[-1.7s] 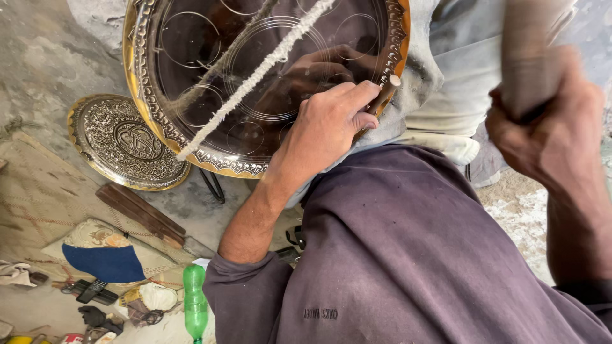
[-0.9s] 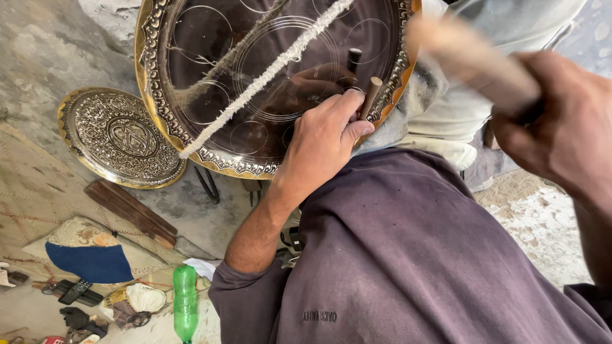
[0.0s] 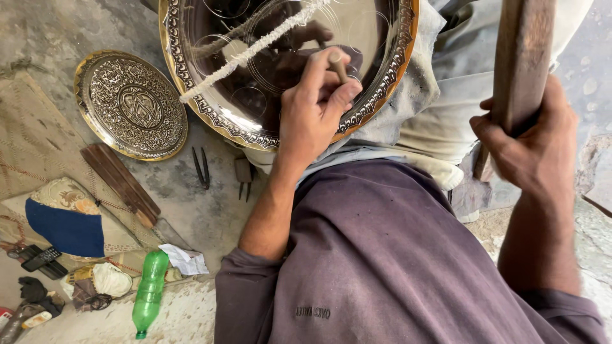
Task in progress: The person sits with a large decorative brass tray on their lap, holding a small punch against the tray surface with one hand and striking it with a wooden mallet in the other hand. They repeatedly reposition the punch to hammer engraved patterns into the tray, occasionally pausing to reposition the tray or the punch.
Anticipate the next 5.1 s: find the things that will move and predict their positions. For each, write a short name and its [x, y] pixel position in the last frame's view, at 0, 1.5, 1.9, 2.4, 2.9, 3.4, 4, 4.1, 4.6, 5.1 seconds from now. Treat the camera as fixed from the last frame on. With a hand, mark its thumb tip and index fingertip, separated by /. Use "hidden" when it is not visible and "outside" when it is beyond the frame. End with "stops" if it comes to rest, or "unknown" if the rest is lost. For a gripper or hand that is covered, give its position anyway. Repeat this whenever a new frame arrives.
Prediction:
wooden mallet: [521, 72] [445, 51] [476, 49] [455, 63] [438, 76] [486, 74] [489, 87] [447, 90] [480, 97] [430, 116]
small metal punch: [339, 69] [357, 72] [356, 73] [356, 79] [355, 83] [355, 87] [354, 93] [353, 95] [353, 99] [350, 105]
left hand: [357, 82]/[344, 53] [370, 89]/[354, 60] [368, 93]/[356, 55] [366, 100]/[358, 61] [363, 104]/[354, 63] [361, 109]/[356, 70] [358, 115]/[356, 81] [358, 116]/[356, 82] [353, 122]/[355, 85] [349, 125]/[352, 92]
right hand: [482, 115]/[508, 88] [502, 71]/[508, 31] [501, 78]/[508, 37] [497, 86]/[505, 44] [493, 97]/[503, 53] [486, 110]/[497, 66] [490, 117]/[481, 79] [482, 112]/[483, 74] [467, 131]/[479, 99] [471, 142]/[469, 116]

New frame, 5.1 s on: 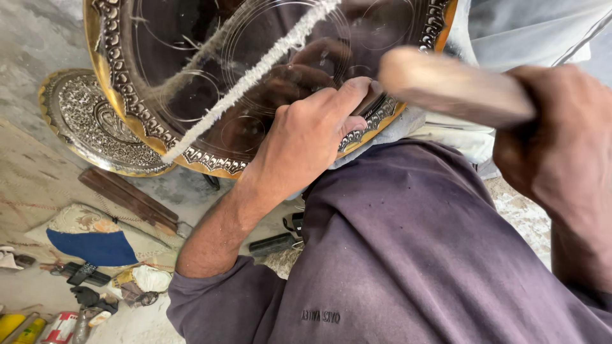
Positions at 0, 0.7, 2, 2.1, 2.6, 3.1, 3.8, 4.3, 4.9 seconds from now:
wooden mallet: [464, 88] [557, 81] outside outside outside outside outside outside outside
small metal punch: [367, 98] [368, 104] [168, 160] [199, 171] [385, 17] [395, 4] [401, 8] [404, 19] [397, 22]
left hand: [368, 122]/[368, 85] [364, 125]/[367, 87] [183, 152]/[154, 141] [215, 163]/[192, 149] [416, 26]/outside [422, 24]/outside [423, 33]/outside [426, 37]/[398, 1] [416, 47]/[390, 14]
right hand: [517, 114]/[517, 87] [496, 123]/[514, 95] outside outside outside outside outside outside outside

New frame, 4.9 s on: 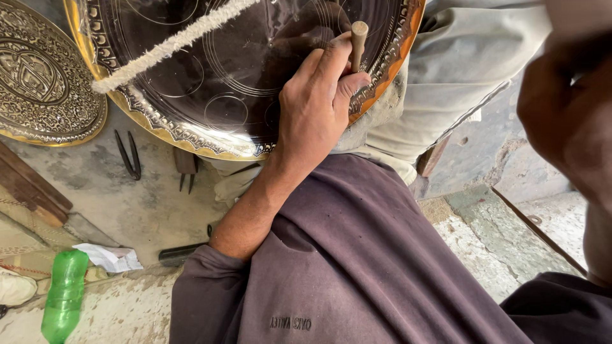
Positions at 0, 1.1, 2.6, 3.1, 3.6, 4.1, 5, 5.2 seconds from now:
wooden mallet: [579, 21] [455, 36] [524, 25] [521, 31] [504, 39] [482, 47] [477, 64] [492, 73]
small metal punch: [357, 48] [350, 66] [342, 71] [339, 74] [339, 78] [337, 81] [331, 86] [330, 88]
left hand: [368, 73]/[353, 38] [360, 87]/[350, 46] [349, 97]/[339, 58] [345, 102]/[336, 62] [343, 105]/[335, 67] [338, 109]/[333, 72] [333, 113]/[332, 73] [331, 116]/[330, 77]
right hand: [571, 62]/outside [554, 66]/outside [501, 73]/[505, 19] [486, 84]/[504, 28] [491, 94]/[483, 42] [478, 93]/[488, 48] [473, 112]/[478, 75] [478, 112]/[483, 74]

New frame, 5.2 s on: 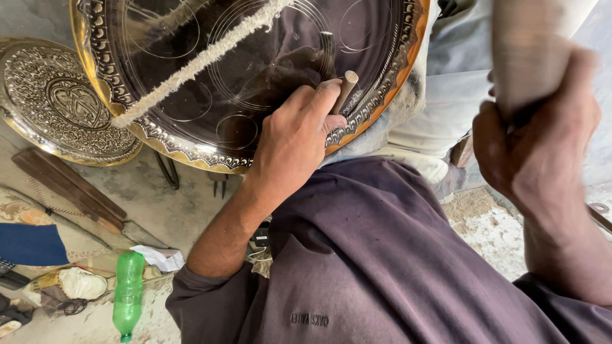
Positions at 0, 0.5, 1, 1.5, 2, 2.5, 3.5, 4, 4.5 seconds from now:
wooden mallet: [526, 57] [435, 84] [555, 58] [550, 94] [515, 109] [500, 123] [503, 93] [500, 101] [505, 71]
small metal punch: [343, 93] [341, 99] [329, 101] [375, 97] [370, 111] [372, 121] [157, 122] [212, 162] [317, 86]
left hand: [347, 120]/[342, 81] [343, 121]/[338, 85] [346, 121]/[332, 89] [359, 124]/[371, 90] [353, 129]/[373, 107] [351, 135]/[372, 114] [195, 123]/[175, 120] [242, 156]/[223, 152] [338, 97]/[316, 66]
right hand: [512, 102]/[514, 60] [495, 105]/[507, 61] [519, 112]/[534, 77] [511, 113]/[539, 75] [469, 133]/[497, 103] [467, 137]/[476, 116] [461, 105]/[475, 101] [460, 104]/[472, 104] [465, 103]/[490, 81]

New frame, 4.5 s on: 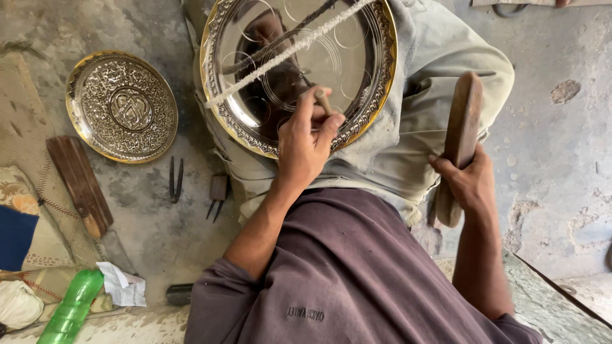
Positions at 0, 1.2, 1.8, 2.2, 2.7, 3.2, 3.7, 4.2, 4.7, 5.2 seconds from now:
wooden mallet: [460, 139] [417, 62] [433, 62] [433, 70] [408, 89] [415, 104] [415, 115] [410, 117] [446, 72] [431, 69]
small metal punch: [326, 105] [353, 93] [351, 98] [345, 104] [345, 109] [349, 110] [349, 112] [352, 118] [342, 103] [349, 106]
left hand: [339, 114]/[327, 92] [361, 107]/[351, 81] [361, 115]/[351, 90] [355, 116]/[345, 93] [356, 117]/[344, 98] [355, 124]/[348, 99] [357, 126]/[348, 102] [357, 130]/[352, 105] [352, 117]/[342, 101] [356, 120]/[346, 105]
right hand: [433, 158]/[451, 147] [476, 65]/[464, 39] [474, 88]/[463, 67] [490, 93]/[475, 62] [465, 89]/[455, 60] [465, 109]/[460, 88] [466, 117]/[465, 97] [463, 125]/[461, 100] [487, 102]/[482, 63] [455, 100]/[452, 83]

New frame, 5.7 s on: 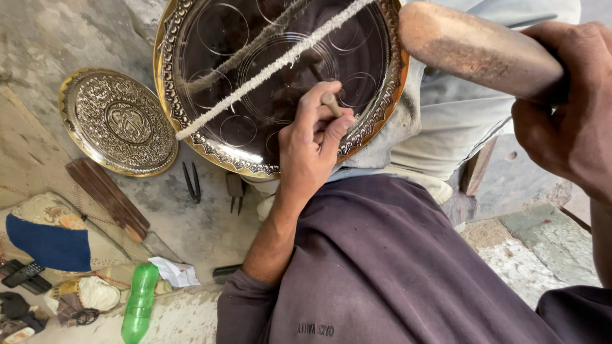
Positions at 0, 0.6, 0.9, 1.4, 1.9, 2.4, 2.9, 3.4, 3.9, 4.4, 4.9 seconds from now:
wooden mallet: [488, 55] [447, 50] [495, 49] [514, 54] [453, 60] [436, 77] [424, 100] [482, 81] [426, 108] [495, 96] [419, 124]
small metal punch: [334, 106] [345, 98] [347, 96] [350, 98] [350, 102] [348, 106] [348, 112] [350, 112] [350, 116] [349, 118] [351, 124]
left hand: [350, 115]/[335, 85] [358, 113]/[343, 77] [360, 114]/[346, 76] [359, 118]/[348, 79] [359, 121]/[348, 87] [356, 124]/[348, 87] [354, 126]/[349, 89] [353, 130]/[351, 93] [354, 133]/[353, 96] [349, 138]/[351, 100] [347, 140]/[350, 104]
right hand: [530, 86]/[532, 41] [502, 77]/[493, 29] [505, 78]/[498, 34] [501, 76]/[498, 33] [473, 90]/[478, 53] [480, 100]/[487, 66] [493, 114]/[489, 78] [483, 119]/[483, 79] [478, 130]/[478, 98] [465, 142]/[474, 109] [456, 145]/[465, 112]

